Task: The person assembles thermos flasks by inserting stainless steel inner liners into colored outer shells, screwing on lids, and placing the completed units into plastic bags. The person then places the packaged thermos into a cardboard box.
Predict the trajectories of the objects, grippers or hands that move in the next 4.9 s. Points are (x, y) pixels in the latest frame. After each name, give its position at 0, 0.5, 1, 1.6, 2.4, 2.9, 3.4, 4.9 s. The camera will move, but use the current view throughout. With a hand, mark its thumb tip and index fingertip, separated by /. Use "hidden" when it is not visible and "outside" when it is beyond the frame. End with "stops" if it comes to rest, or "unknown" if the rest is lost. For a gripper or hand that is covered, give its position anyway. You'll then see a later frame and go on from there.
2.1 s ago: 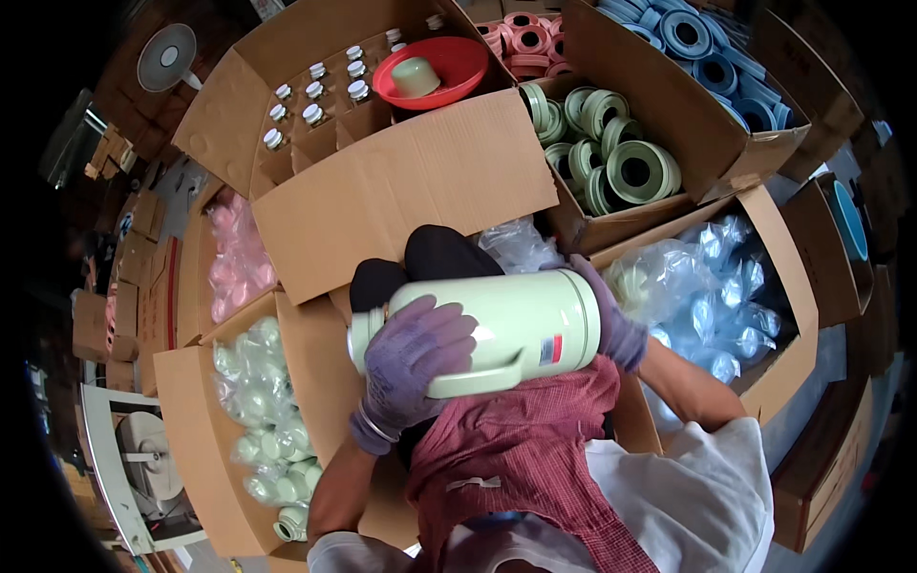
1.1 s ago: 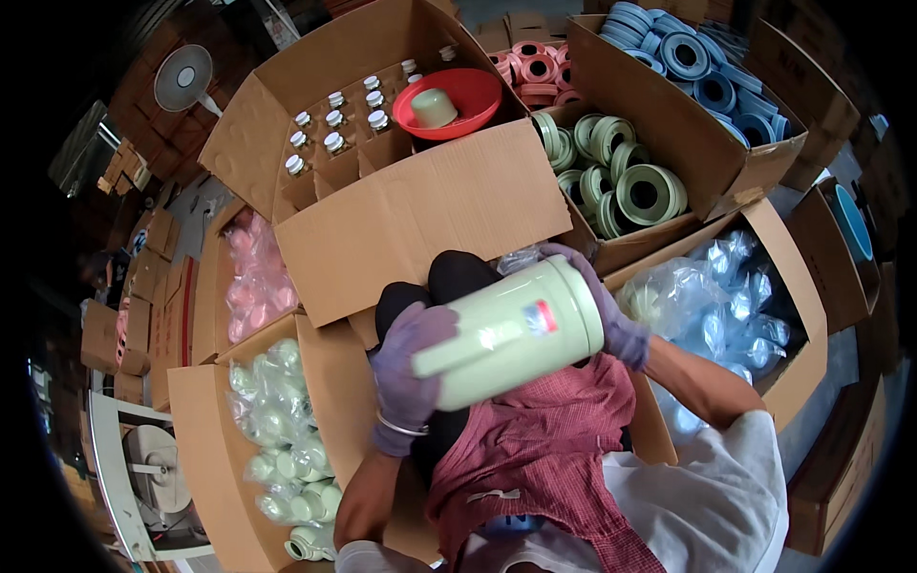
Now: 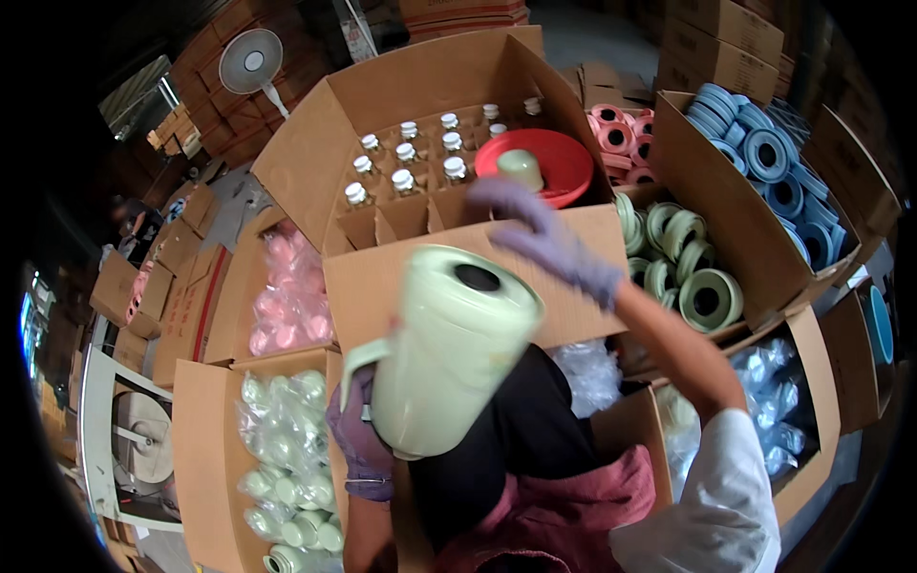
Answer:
green thermos flask: (447, 358) (391, 236) (441, 262) (444, 274) (432, 419) (444, 427) (429, 415) (540, 477)
green cup cap: (519, 170) (521, 217) (527, 309) (533, 324) hidden hidden (315, 370) (508, 401)
green thermos base: (477, 284) hidden hidden hidden (471, 387) (505, 399) (520, 425) hidden
red-handled tool: hidden hidden (537, 188) (537, 188) (532, 191) (525, 405) (565, 196) hidden
left hand: (364, 382)/(377, 366) (384, 288)/(409, 255) (430, 311)/(467, 285) (434, 329)/(465, 302) (383, 407)/(397, 400) (390, 408)/(391, 399) (357, 375)/(360, 365) (441, 379)/(451, 362)
right hand: (496, 249)/(480, 193) (517, 261)/(521, 197) (524, 339)/(528, 296) (524, 364)/(539, 303) (514, 188)/(513, 202) (522, 415)/(525, 395) (557, 216)/(570, 205) (636, 399)/(628, 392)

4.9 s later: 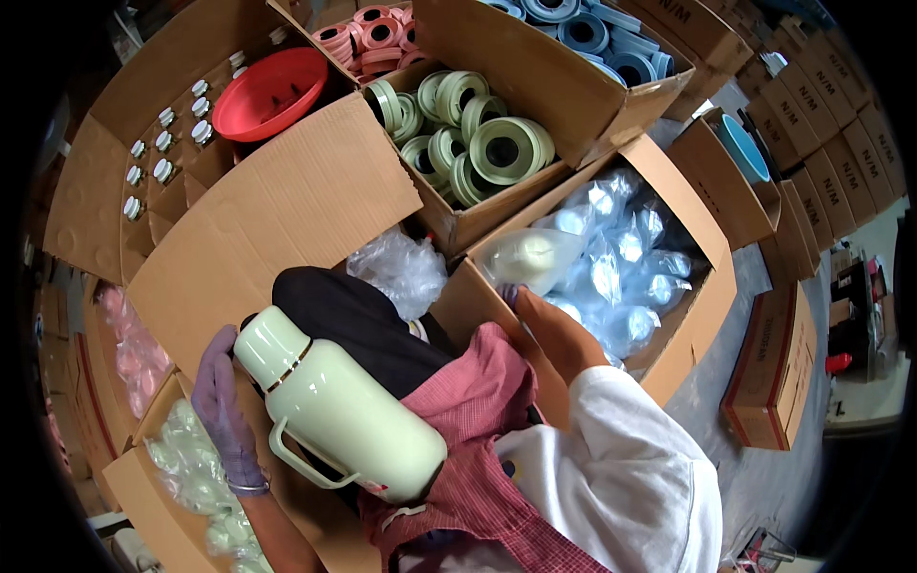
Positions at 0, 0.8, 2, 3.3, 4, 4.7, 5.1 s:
clear plastic bag: hidden (576, 327) (551, 350) (531, 253) (171, 107) (195, 250) (242, 371)
left hand: (217, 357)/(227, 334) (282, 271)/(281, 236) (498, 304)/(478, 299) (473, 283)/(477, 260) (251, 144)/(246, 137) (184, 295)/(183, 279) (269, 463)/(275, 445)
right hand: (472, 279)/(462, 275) (551, 299)/(563, 271) (513, 361)/(513, 356) (557, 212)/(532, 223) (160, 13)/(162, 32) (262, 258)/(277, 246) (344, 329)/(341, 317)

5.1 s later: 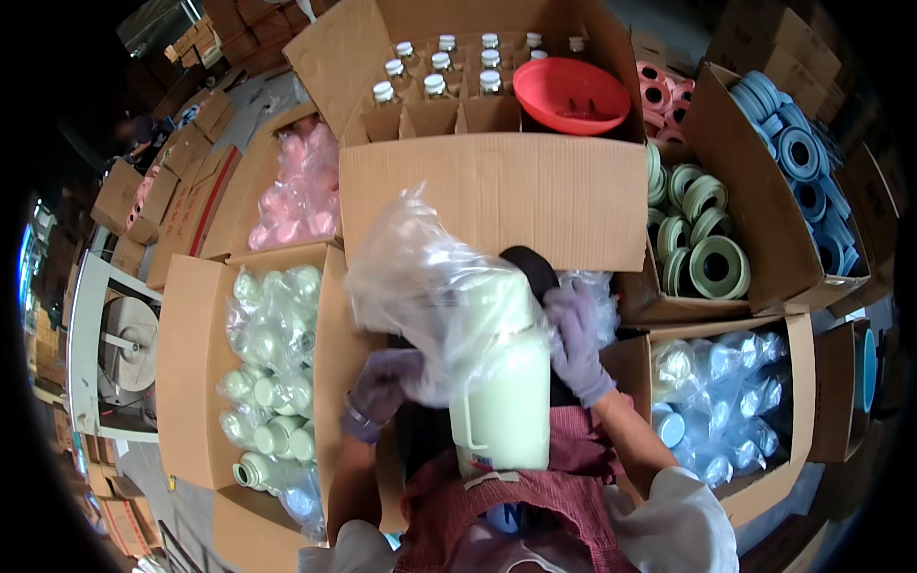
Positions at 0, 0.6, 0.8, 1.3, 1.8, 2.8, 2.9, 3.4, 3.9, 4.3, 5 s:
green thermos flask: (500, 390) (483, 392) (454, 390) (671, 336) (697, 398) (675, 428) stops
green cup cap: (494, 302) (478, 308) (436, 293) (626, 244) (713, 385) (678, 426) stops
clear plastic bag: (437, 294) (476, 390) (450, 391) (665, 341) (699, 393) (677, 428) stops
blue thermos shell: (663, 427) (663, 427) (654, 420) (734, 450) (791, 426) (499, 292) (495, 277) (477, 280) (501, 312) (488, 348) (488, 348)
blue cup cap: (669, 427) (669, 427) (660, 427) (776, 447) (846, 442) (555, 396) (578, 380) (595, 87) (574, 95) stops
silver inner liner: (490, 85) (490, 85) (490, 85) (490, 85) (490, 85) (490, 85) (490, 85) (490, 85) (483, 71) (452, 56) (433, 269)
left hand: (399, 380)/(415, 370) (423, 383)/(424, 358) (377, 366)/(388, 356) (600, 370)/(616, 359) (674, 431)/(665, 423) (387, 225)/(408, 239) (379, 219)/(403, 226) (417, 224)/(437, 236) (479, 275)/(484, 308) (453, 211)/(476, 199) (416, 247)/(412, 206)
right hand: (547, 323)/(551, 312) (614, 487)/(609, 474) (675, 436)/(676, 429) (748, 484)/(751, 468) (797, 480)/(795, 473) (539, 438)/(597, 362) (556, 426)/(606, 357) (599, 112)/(633, 57) (480, 91)/(485, 68) (463, 35)/(466, 9) (563, 399)/(567, 348)

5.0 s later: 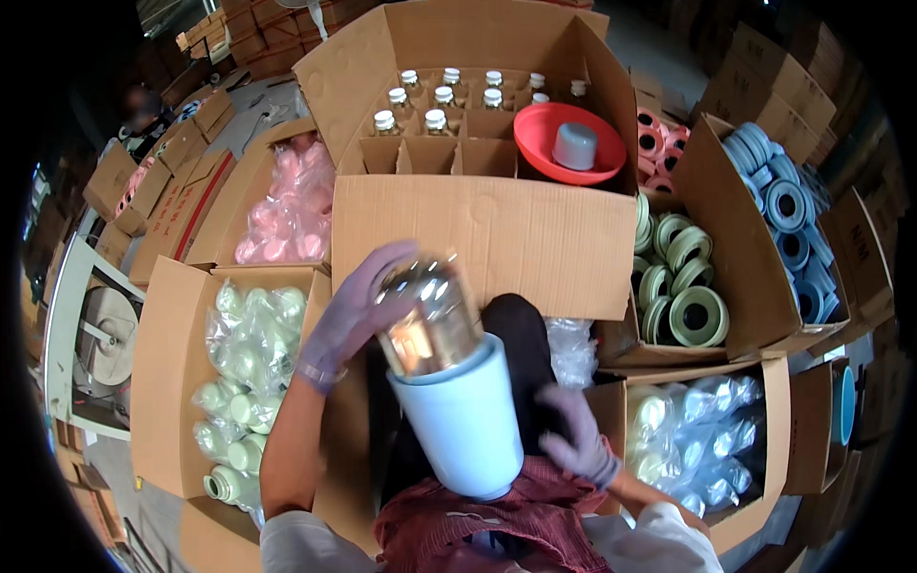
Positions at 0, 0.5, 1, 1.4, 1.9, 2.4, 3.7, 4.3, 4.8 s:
blue thermos shell: (461, 418) (418, 414) (463, 317) (458, 321) (473, 340) (480, 415) (472, 421) stops
silver inner liner: (427, 315) (484, 410) (538, 295) (522, 306) hidden hidden (472, 375) stops
blue thermos base: hidden hidden hidden hidden (815, 294) (814, 298) (508, 237) (498, 225) (479, 287)
left hand: (411, 292)/(409, 248) (393, 431)/(375, 384) (458, 361)/(455, 326) (459, 352)/(459, 326) (436, 299)/(445, 264) (469, 374)/(453, 361) (510, 246)/(508, 212) (520, 294)/(489, 209) (432, 230)/(481, 234)
right hand: (542, 442)/(548, 395) (487, 460)/(472, 360) (501, 351)/(553, 237) (487, 339)/(498, 234) (511, 442)/(520, 397) (795, 283)/(800, 278) (562, 261)/(567, 190) (521, 211)/(494, 225) (490, 288)/(465, 259)

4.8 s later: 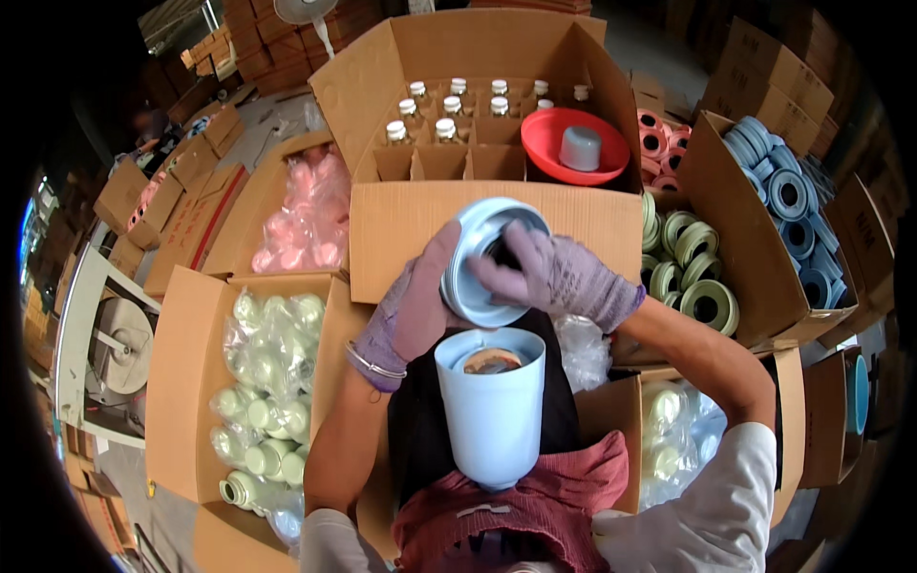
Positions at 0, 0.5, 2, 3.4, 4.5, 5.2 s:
blue thermos shell: (491, 408) (491, 408) (554, 466) (557, 445) (554, 425) (429, 207)
silver inner liner: (490, 362) (490, 362) hidden hidden hidden (502, 312)
blue thermos base: (493, 262) (475, 299) (642, 455) (650, 436) (658, 406) hidden
left hand: (447, 228)/(493, 231) (464, 364)/(476, 299) (513, 459)/(528, 438) (508, 401)/(517, 393) (495, 395)/(498, 382) (425, 271)/(431, 246)
right hand: (503, 283)/(478, 256) (535, 276)/(528, 292) (649, 424)/(622, 417) (647, 398)/(637, 353) (634, 472)/(617, 351) (568, 157)/(574, 117)

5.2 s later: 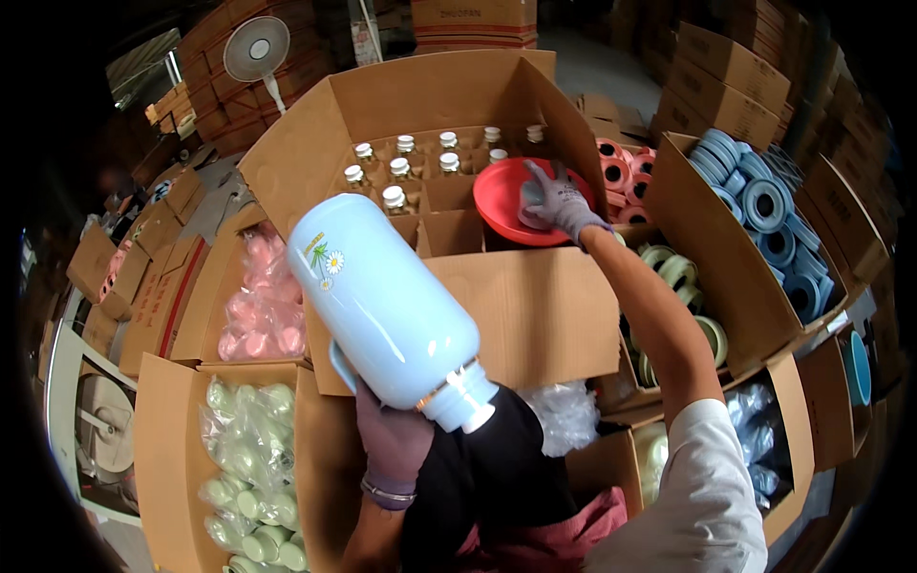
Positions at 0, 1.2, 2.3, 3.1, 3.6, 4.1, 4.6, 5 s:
red-handled tool: hidden (541, 217) (527, 348) (555, 214) hidden hidden hidden hidden
blue thermos shell: (384, 304) (371, 377) (411, 421) (474, 521) (474, 521) (477, 522) (483, 518) (483, 518)
blue cup cap: (536, 202) hidden hidden (457, 436) (457, 436) (470, 438) stops
blue thermos base: hidden (369, 289) (492, 410) hidden hidden hidden hidden hidden
clear plastic bag: hidden hidden hidden hidden (664, 554) (665, 552) (531, 277) (440, 273)
left hand: (388, 379)/(392, 345) (317, 403)/(326, 381) (313, 399)/(313, 392) (399, 481)/(397, 453) (386, 427)/(395, 398) (447, 455)/(461, 434) (489, 390)/(476, 325) (437, 295)/(439, 289)
right hand: (533, 212)/(536, 166) (541, 221)/(544, 211) (510, 361)/(518, 357) (655, 362)/(659, 357) (719, 475)/(727, 469) (670, 572)/outside (552, 127)/(519, 130) (488, 206)/(491, 183)

